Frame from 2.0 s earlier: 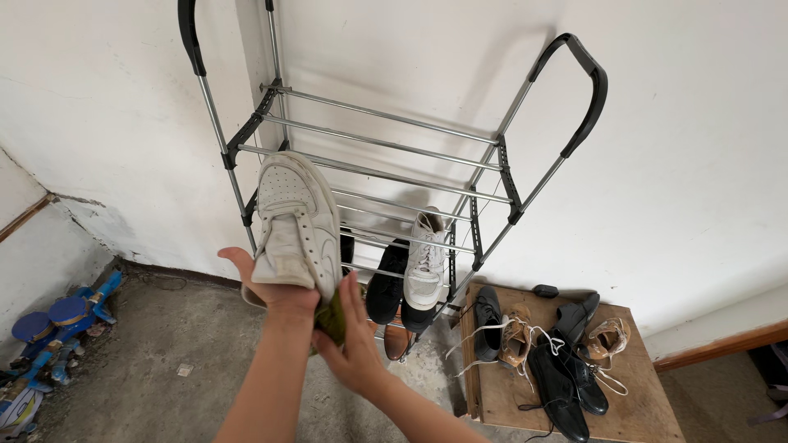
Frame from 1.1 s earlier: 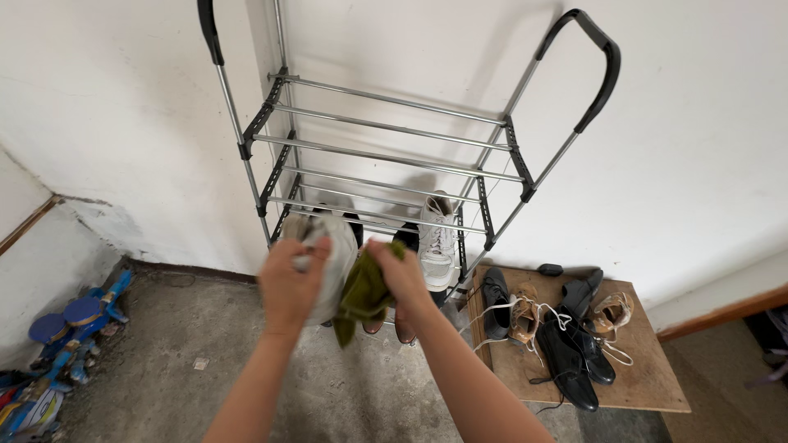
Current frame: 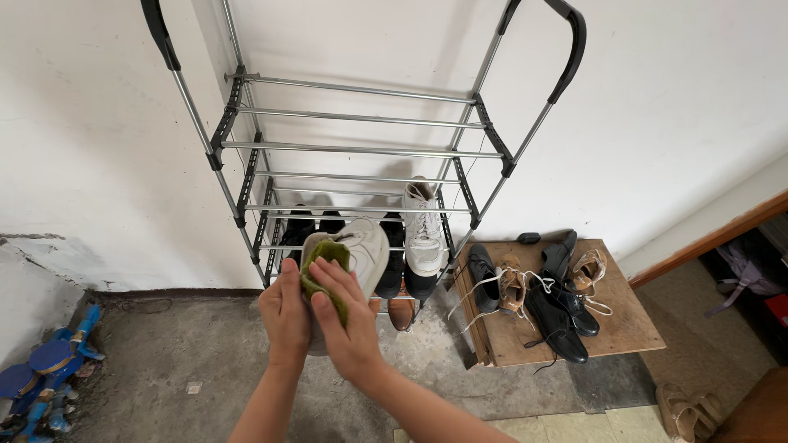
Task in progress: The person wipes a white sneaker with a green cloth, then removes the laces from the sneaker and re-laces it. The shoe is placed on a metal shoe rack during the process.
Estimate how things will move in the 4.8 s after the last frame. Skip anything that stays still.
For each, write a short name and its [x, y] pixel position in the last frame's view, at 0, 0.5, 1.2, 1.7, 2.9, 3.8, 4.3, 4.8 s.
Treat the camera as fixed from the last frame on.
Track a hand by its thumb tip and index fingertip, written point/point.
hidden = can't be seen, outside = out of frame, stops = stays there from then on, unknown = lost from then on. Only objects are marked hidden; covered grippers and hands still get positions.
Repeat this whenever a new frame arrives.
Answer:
white sneaker: [347, 268] [328, 286] [334, 318] [401, 278] [391, 246] [350, 243] [318, 231] [359, 261]
green cloth: [323, 271] [331, 251] [355, 236] [384, 220] [329, 217] [364, 195] [405, 277] [375, 213]
left hand: [288, 262]/[305, 299] [270, 256]/[292, 293] [321, 255]/[346, 255] [318, 242]/[351, 220] [300, 247]/[322, 223] [329, 217]/[342, 209] [260, 199]/[277, 197] [331, 208]/[347, 212]
right hand: [322, 298]/[318, 271] [332, 273]/[329, 254] [351, 248]/[354, 222] [363, 253]/[367, 218] [359, 262]/[348, 235] [348, 210]/[358, 175] [400, 295]/[402, 286] [360, 249]/[361, 214]

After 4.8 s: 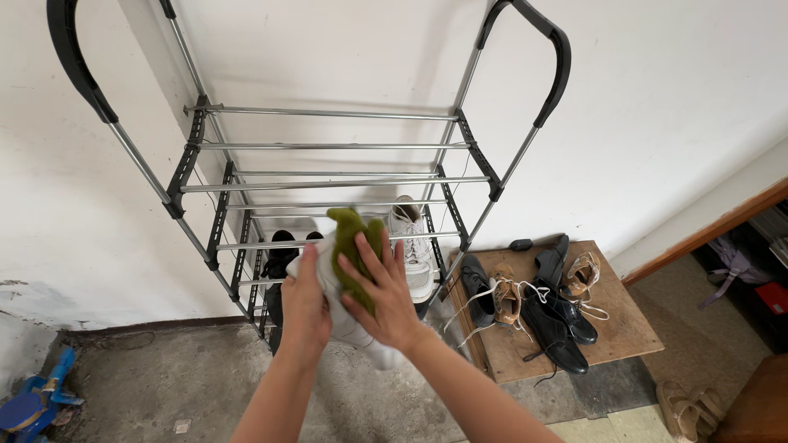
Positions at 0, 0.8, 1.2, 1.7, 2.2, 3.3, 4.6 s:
white sneaker: [342, 302] [344, 314] [337, 324] [366, 233] [339, 232] [271, 263] [298, 269]
green cloth: [356, 252] [361, 249] [363, 254] [407, 229] [377, 254] [293, 282] [329, 264]
left hand: [308, 246]/[327, 247] [331, 233]/[344, 245] [326, 237]/[337, 252] [384, 204]/[368, 228] [363, 249]/[359, 246] [239, 273]/[245, 297] [281, 260]/[279, 279]
right hand: [342, 292]/[340, 255] [356, 227]/[360, 213] [351, 285]/[355, 250] [409, 223]/[404, 209] [367, 268]/[380, 243] [269, 320]/[278, 272] [325, 272]/[328, 247]

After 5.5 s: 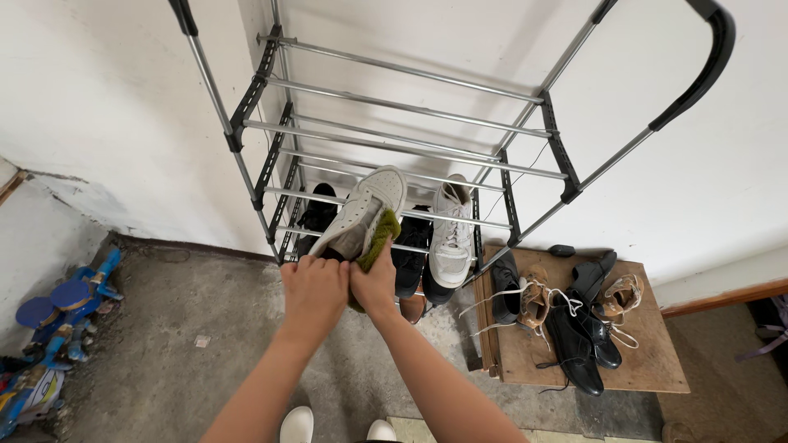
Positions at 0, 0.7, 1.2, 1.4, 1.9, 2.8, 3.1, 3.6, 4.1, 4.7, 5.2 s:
white sneaker: [362, 221] [354, 223] [353, 220] [353, 219] [361, 235] [380, 252] [370, 257] [404, 265] [417, 272] [387, 290] [319, 291]
green cloth: [378, 246] [374, 248] [364, 268] [397, 255] [357, 250] [456, 222] [403, 255] [441, 256] [508, 315] [463, 236] [359, 230]
left hand: [345, 266]/[337, 276] [343, 238]/[350, 235] [322, 199]/[354, 195] [320, 199]/[359, 199] [312, 216]/[375, 228] [347, 231]/[405, 226] [344, 222]/[407, 227] [389, 250]/[431, 244] [384, 254]/[422, 235] [423, 288]/[426, 278] [377, 263]/[382, 241]
right hand: [353, 262]/[393, 231] [351, 271]/[387, 236] [352, 281]/[358, 266] [397, 251]/[399, 249] [341, 279]/[357, 234] [446, 224]/[456, 207] [396, 303]/[394, 260] [435, 287]/[436, 240] [552, 287]/[501, 284] [478, 206]/[459, 204] [384, 238]/[369, 211]

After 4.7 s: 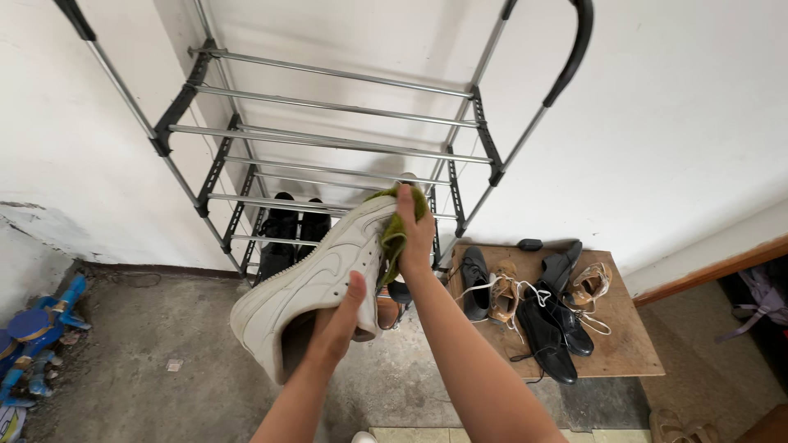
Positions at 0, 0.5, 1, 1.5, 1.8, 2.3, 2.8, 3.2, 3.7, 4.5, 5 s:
white sneaker: [323, 281] [251, 285] [223, 266] [251, 224] [262, 249] [260, 247] [283, 284] [261, 279] [258, 285] [257, 242] [229, 257]
green cloth: [399, 224] [287, 222] [274, 193] [239, 260] [314, 180] [350, 301] [332, 222] [309, 247] [300, 236] [246, 251] [265, 227]
left hand: [353, 274]/[368, 269] [305, 253]/[319, 235] [249, 237]/[282, 224] [160, 223]/[251, 215] [188, 222]/[281, 211] [171, 237]/[259, 218] [208, 236]/[307, 238] [193, 236]/[282, 226] [190, 239]/[273, 227] [182, 222]/[251, 203] [188, 207]/[261, 196]
right hand: [407, 193]/[397, 195] [306, 226]/[295, 203] [277, 207]/[272, 187] [231, 287]/[239, 250] [293, 178]/[309, 162] [328, 265]/[331, 269] [320, 172]/[325, 188] [293, 263]/[308, 227] [287, 264]/[306, 227] [233, 301]/[244, 256] [247, 247]/[258, 214]

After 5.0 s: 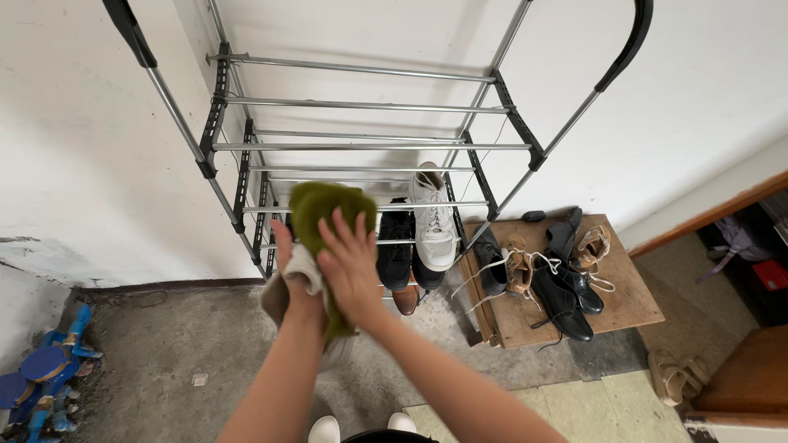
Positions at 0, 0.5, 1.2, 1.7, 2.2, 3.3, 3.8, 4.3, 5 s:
white sneaker: [308, 268] [301, 230] [333, 283] [379, 337] [473, 329] [504, 257] [511, 262] [505, 270] [382, 245]
green cloth: [330, 234] [366, 293] [395, 272] [398, 255] [503, 278] [535, 302] stops
white shoelace: [549, 262] [549, 262] [549, 262] [549, 262] [549, 262] [545, 242] [549, 242] [604, 207] [421, 290]
left hand: [265, 224]/[325, 204] [235, 225]/[285, 200] [375, 269]/[379, 295] [374, 247]/[403, 253] [474, 253]/[492, 259] [516, 294]/[509, 290] [520, 298]/[512, 292] [471, 305]/[478, 299] [317, 226]/[333, 224]
right hand: [326, 256]/[324, 221] [304, 344]/[350, 288] [372, 310]/[381, 262] [403, 274]/[410, 246] [507, 303]/[508, 280] [533, 259]/[530, 253] [554, 230]/[551, 230] [613, 183]/[609, 169] [409, 232]/[414, 230]

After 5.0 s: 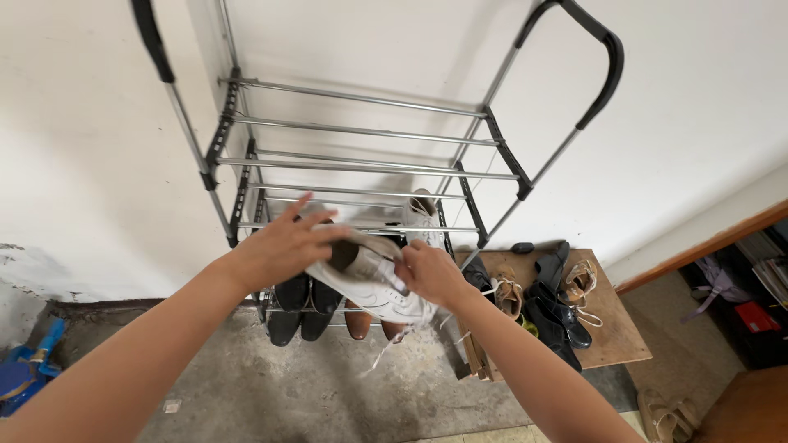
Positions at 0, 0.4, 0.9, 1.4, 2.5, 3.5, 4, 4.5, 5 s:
white sneaker: [369, 276] [363, 263] [367, 208] [395, 149] [386, 130] stops
white shoelace: [406, 322] [389, 315] [431, 276] [404, 175] [370, 196] [320, 256] [351, 290] [457, 231] [415, 276]
left hand: [305, 255]/[321, 253] [337, 277]/[315, 235] [355, 245]/[300, 206] [406, 217]/[370, 179] [298, 186]/[290, 199] [337, 226]/[350, 228] [365, 244]/[382, 256] [335, 274]/[326, 295] [399, 245]/[387, 256]
right hand: [397, 263]/[402, 262] [387, 250]/[400, 261] [403, 175]/[421, 191] [422, 117]/[418, 130] [400, 203]/[393, 202] [322, 208]/[312, 197] [337, 217]/[328, 208] [574, 182]/[581, 168] [425, 245]/[420, 236]

